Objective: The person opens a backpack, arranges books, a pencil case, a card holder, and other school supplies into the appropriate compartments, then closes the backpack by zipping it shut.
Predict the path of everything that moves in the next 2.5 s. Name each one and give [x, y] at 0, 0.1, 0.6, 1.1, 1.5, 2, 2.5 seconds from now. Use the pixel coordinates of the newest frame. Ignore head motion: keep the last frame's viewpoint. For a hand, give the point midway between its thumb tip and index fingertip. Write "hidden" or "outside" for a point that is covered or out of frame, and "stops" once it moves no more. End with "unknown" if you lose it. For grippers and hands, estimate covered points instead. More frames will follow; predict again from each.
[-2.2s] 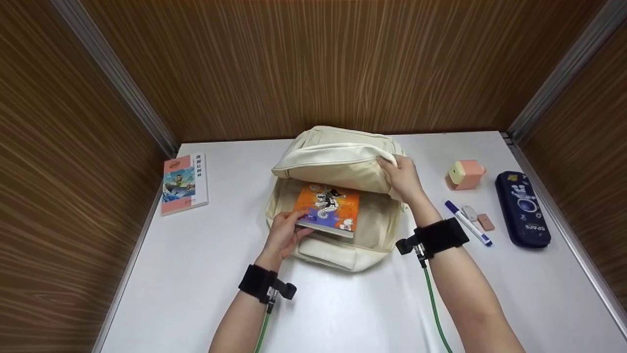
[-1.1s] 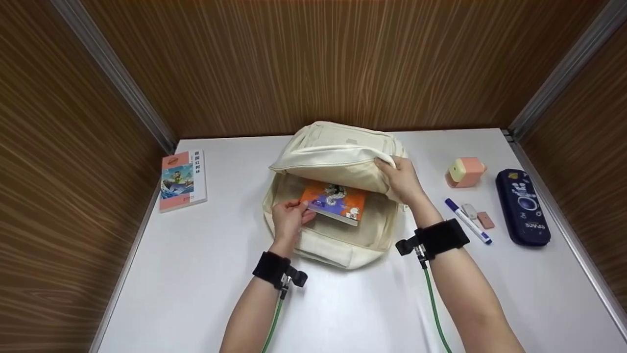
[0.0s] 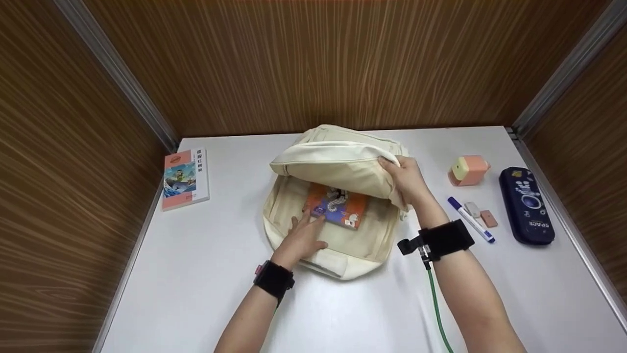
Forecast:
pink and white illustrated book: [185, 178] [185, 178] [185, 178] [185, 178] [185, 178] [186, 179] [199, 187]
left hand: [331, 225] [331, 228] [315, 214] [242, 198] [226, 198] [225, 198] [241, 207]

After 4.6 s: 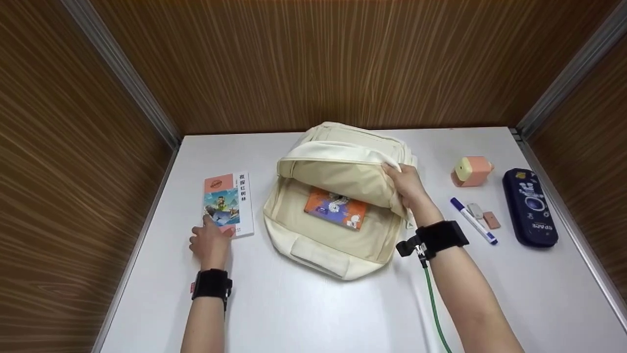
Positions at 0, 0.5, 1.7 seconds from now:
pink and white illustrated book: [227, 205] [230, 205] [252, 165]
left hand: [224, 221] [227, 223] [239, 182]

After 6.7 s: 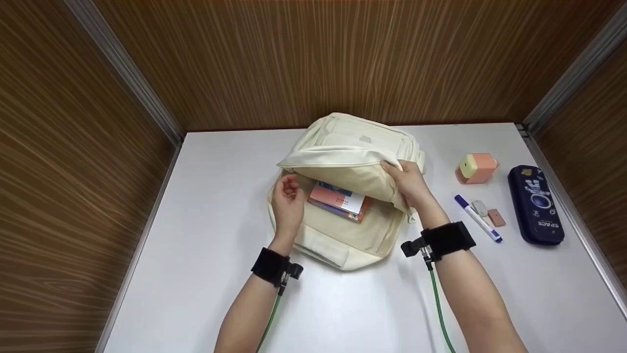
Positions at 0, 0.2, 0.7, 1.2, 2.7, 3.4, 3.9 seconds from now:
left hand: [305, 181] [299, 170] [309, 170] [315, 189] [328, 211] [284, 191] [285, 184]
right hand: [387, 165] [387, 169] [377, 204] [378, 199] [379, 208] [368, 198] [367, 200]

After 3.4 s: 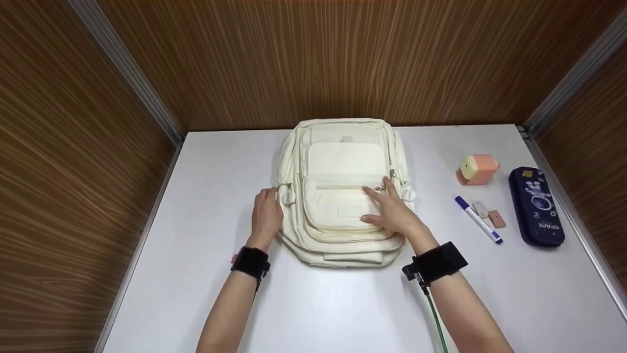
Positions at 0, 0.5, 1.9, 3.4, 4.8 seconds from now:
left hand: [284, 192] [285, 184] [284, 190] [286, 204] [284, 221]
right hand: [369, 199] [367, 201] [343, 207] unknown

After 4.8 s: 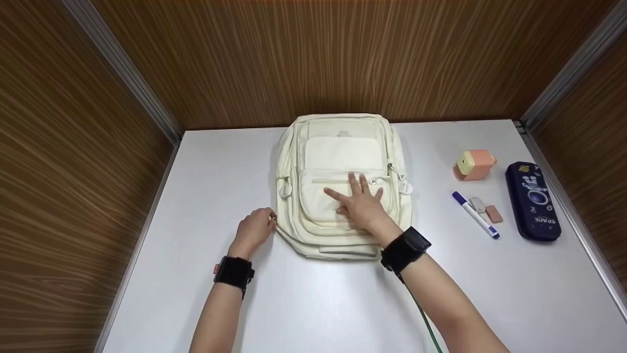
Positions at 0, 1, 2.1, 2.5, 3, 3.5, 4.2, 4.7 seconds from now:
left hand: [281, 218] [277, 224] [291, 238] [296, 246] [303, 250] [302, 251] [292, 224] [294, 222]

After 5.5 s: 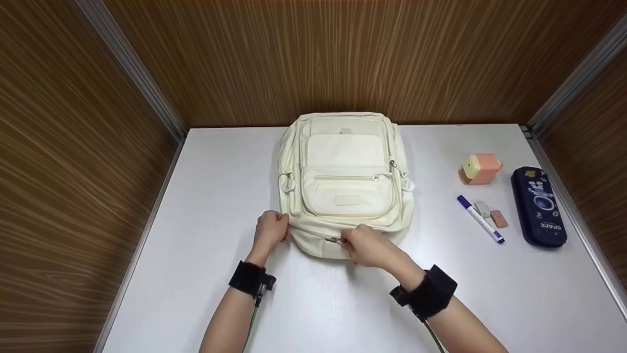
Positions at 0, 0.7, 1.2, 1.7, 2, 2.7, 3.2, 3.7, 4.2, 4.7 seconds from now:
left hand: [293, 219] [326, 214] [341, 225] [339, 226] [337, 229] [362, 228] [362, 231] stops
right hand: [349, 244] [353, 241] [349, 238] [366, 242] [383, 243] [389, 238] [393, 238] [405, 232] [423, 225] [427, 211]

